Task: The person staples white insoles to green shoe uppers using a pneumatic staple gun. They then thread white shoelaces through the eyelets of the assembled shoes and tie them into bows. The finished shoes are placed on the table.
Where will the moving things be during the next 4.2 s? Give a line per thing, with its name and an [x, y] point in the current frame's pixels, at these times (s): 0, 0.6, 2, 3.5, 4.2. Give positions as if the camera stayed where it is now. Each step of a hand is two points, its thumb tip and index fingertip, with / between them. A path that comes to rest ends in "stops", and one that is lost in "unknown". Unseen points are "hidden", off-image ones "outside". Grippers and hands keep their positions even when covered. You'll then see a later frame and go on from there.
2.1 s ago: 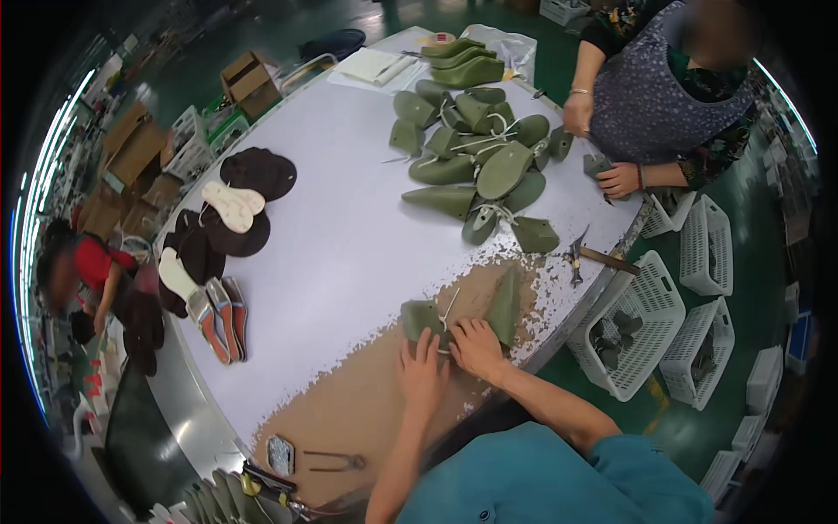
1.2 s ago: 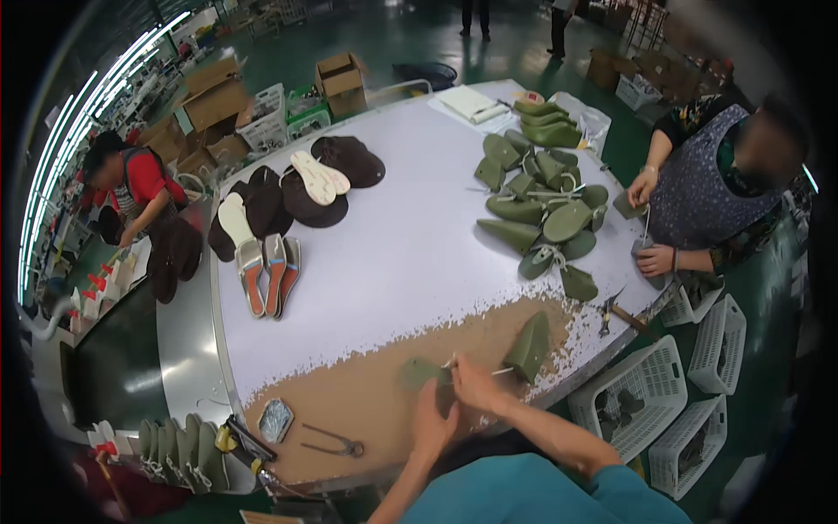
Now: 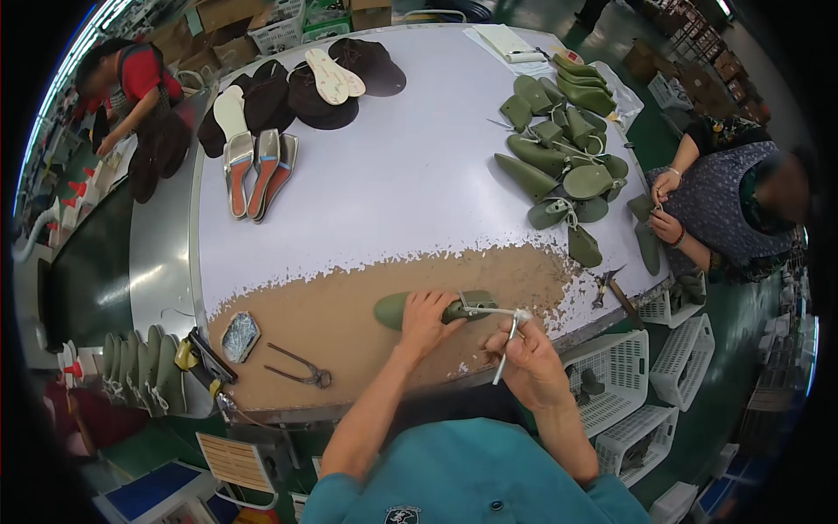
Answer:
green shoe last with white cord: [432, 309] [426, 316] [418, 315] [415, 317] [435, 312]
left hand: [461, 320]/[457, 299] [454, 325]/[448, 302] [456, 319]/[445, 299] [456, 320]/[448, 300] [439, 320]/[434, 299]
right hand: [512, 332]/[501, 325] [477, 311]/[476, 305] [474, 280]/[474, 279] [460, 313]/[450, 300] [562, 313]/[570, 300]

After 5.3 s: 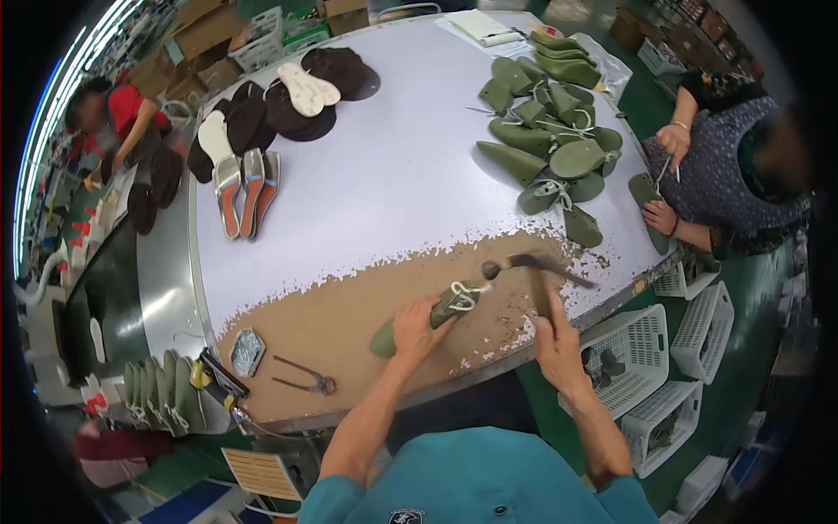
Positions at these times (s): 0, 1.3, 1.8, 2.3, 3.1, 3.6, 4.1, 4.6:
green shoe last with white cord: [422, 320] [417, 325] [381, 286] [316, 239] stops
green shoe last with white cord: [512, 161] [512, 161] [512, 161] [512, 161] [456, 251] [453, 260] [453, 258] [414, 298]
dark green shoe last with cord: [585, 187] [585, 187] [585, 187] [585, 187] [501, 266] [496, 283] [506, 281] [495, 275]
hammer with wooden handle: [540, 286] [504, 304] [554, 308] [572, 285] stops
left hand: [450, 319]/[438, 301] [442, 328]/[433, 308] [396, 293]/[390, 274] [429, 293]/[423, 261] [442, 335]/[435, 322] [438, 297]/[443, 288] [447, 307]/[440, 302] [430, 340]/[421, 338]
right hand: [526, 326]/[532, 288] [517, 324]/[517, 298] [556, 332]/[563, 310] [525, 224]/[533, 221] [493, 291]/[491, 300] [474, 321]/[471, 318] [455, 312]/[457, 320] [468, 299]/[466, 296]

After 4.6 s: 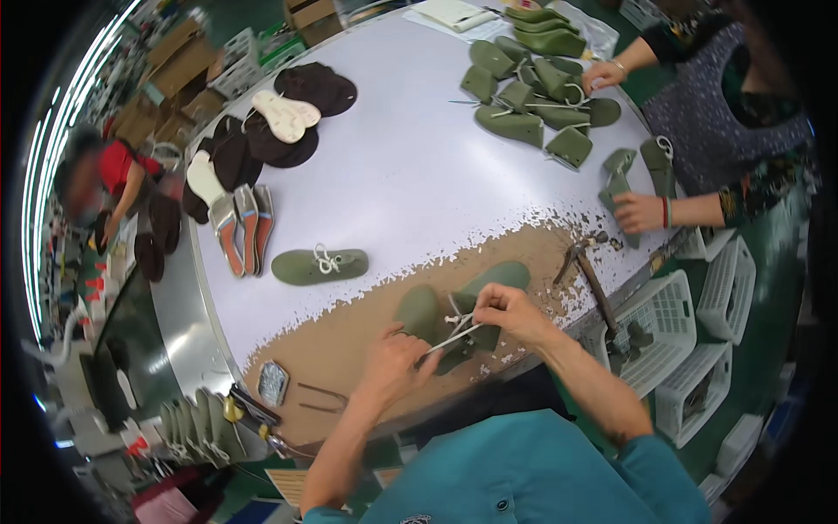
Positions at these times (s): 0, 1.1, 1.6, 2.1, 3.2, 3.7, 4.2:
green shoe last with white cord: [420, 317] [419, 332] [434, 304] [395, 373] [449, 360] [400, 373] [414, 368]
dark green shoe last with cord: [498, 286] [507, 275] [517, 320] [496, 331] [500, 284] [528, 244] [530, 236]
left hand: [443, 356]/[434, 355] [446, 350]/[439, 355] [454, 319]/[454, 327] [434, 377]/[425, 377] [394, 335]/[415, 344] [417, 371]/[412, 375] [419, 375]/[410, 375]
right hand: [475, 310]/[473, 306] [514, 299]/[508, 294] [535, 296]/[529, 286] [506, 318]/[493, 313] [500, 302]/[489, 305] [531, 200]/[529, 189] [432, 346]/[435, 322]

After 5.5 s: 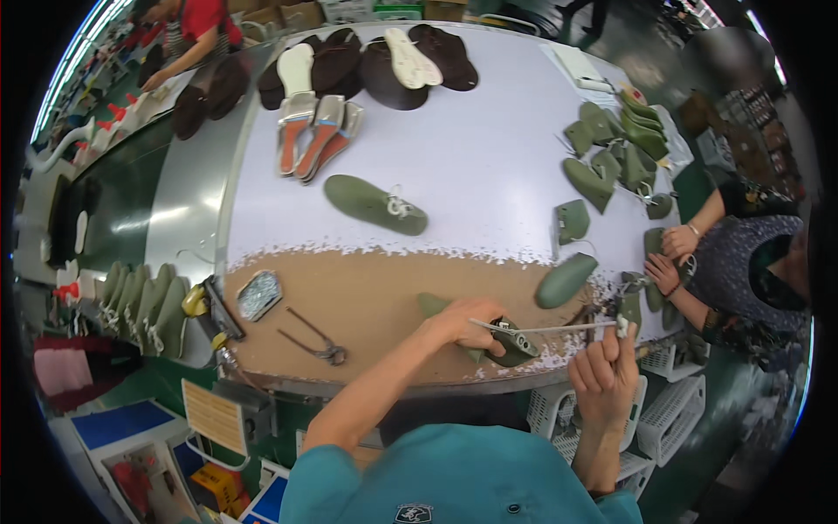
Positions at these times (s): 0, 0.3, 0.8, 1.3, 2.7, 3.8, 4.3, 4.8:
green shoe last with white cord: [481, 330] [501, 317] [461, 320] [459, 322] [455, 325] stops
hammer with wooden handle: [585, 321] [585, 321] [585, 321] [585, 321] [585, 321] [529, 332] [546, 339] [565, 329]
left hand: [503, 347]/[508, 321] [508, 338]/[507, 308] [479, 331]/[474, 310] [480, 332]/[475, 313] [480, 338]/[480, 317] [475, 340]/[474, 318] [478, 341]/[474, 318] [470, 341]/[467, 320]
right hand: [635, 327]/[607, 359] [528, 358]/[510, 357] [520, 317]/[522, 311] [508, 317]/[510, 310] [508, 332]/[499, 326] [538, 378]/[544, 353] [547, 380]/[557, 354] [553, 375]/[570, 347]

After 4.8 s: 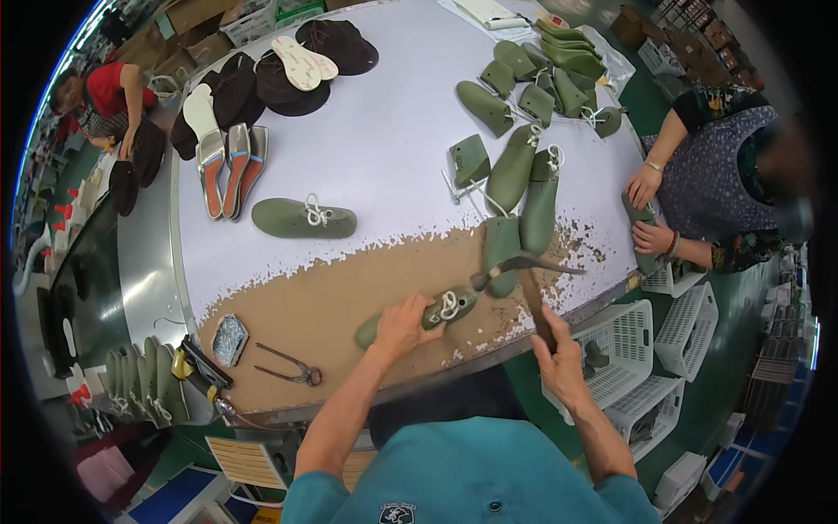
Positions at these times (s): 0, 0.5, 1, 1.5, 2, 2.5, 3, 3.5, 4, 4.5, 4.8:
green shoe last with white cord: [416, 317] [346, 267] [275, 243] stops
dark green shoe last with cord: [501, 254] [501, 254] [498, 271] [433, 348] [423, 338] [413, 296] [439, 304] [418, 306] stops
hammer with wooden handle: [532, 288] [541, 310] [555, 292] stops
left hand: [440, 324]/[430, 304] [350, 280]/[345, 256] [409, 277]/[401, 258] [418, 324]/[416, 320] [388, 321]/[391, 314] [458, 308]/[445, 262] [461, 318]/[454, 295] [444, 320]/[437, 296] stops
right hand: [533, 340]/[544, 306] [564, 342]/[559, 329] [457, 252]/[465, 237] [400, 284]/[403, 280] [425, 249]/[424, 258] [463, 282]/[462, 282] [518, 309]/[522, 314] [467, 305]/[476, 299] [469, 285]/[474, 286] [468, 312]/[467, 310] [474, 319]/[474, 316]

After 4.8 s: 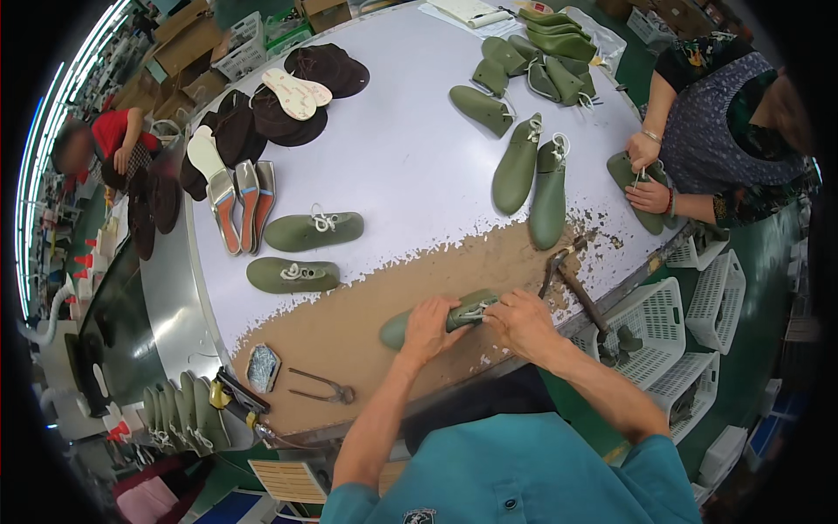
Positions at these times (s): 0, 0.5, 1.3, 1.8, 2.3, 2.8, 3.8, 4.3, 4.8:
dark green shoe last with cord: [439, 318] [436, 319] [437, 318] [438, 318] [439, 316] [437, 318] [384, 268] [360, 258] [360, 258]
hammer with wooden handle: [574, 286] [574, 286] [574, 286] [574, 286] [567, 275] [524, 309] [571, 286] [588, 263] [588, 263]
green shoe last with white cord: [516, 166] [516, 166] [516, 166] [516, 166] [516, 166] [516, 166] [516, 166] [516, 166] [443, 214]
dark green shoe last with cord: [549, 195] [549, 195] [549, 195] [549, 195] [549, 195] [549, 195] [549, 195] [549, 195] [503, 241]
left hand: [465, 327]/[456, 304] [464, 326]/[457, 303] [464, 326]/[456, 304] [465, 325]/[456, 303] [466, 321]/[454, 302] [465, 322]/[453, 302] [395, 269]/[385, 249] [395, 317]/[391, 299] [513, 249]/[491, 209]
right hand: [493, 324]/[493, 321] [483, 323]/[485, 318] [484, 322]/[485, 322] [478, 313]/[483, 314] [578, 303]/[583, 274] [538, 338]/[538, 304] [586, 309]/[584, 293] [528, 135]/[550, 118] [505, 131]/[507, 119]

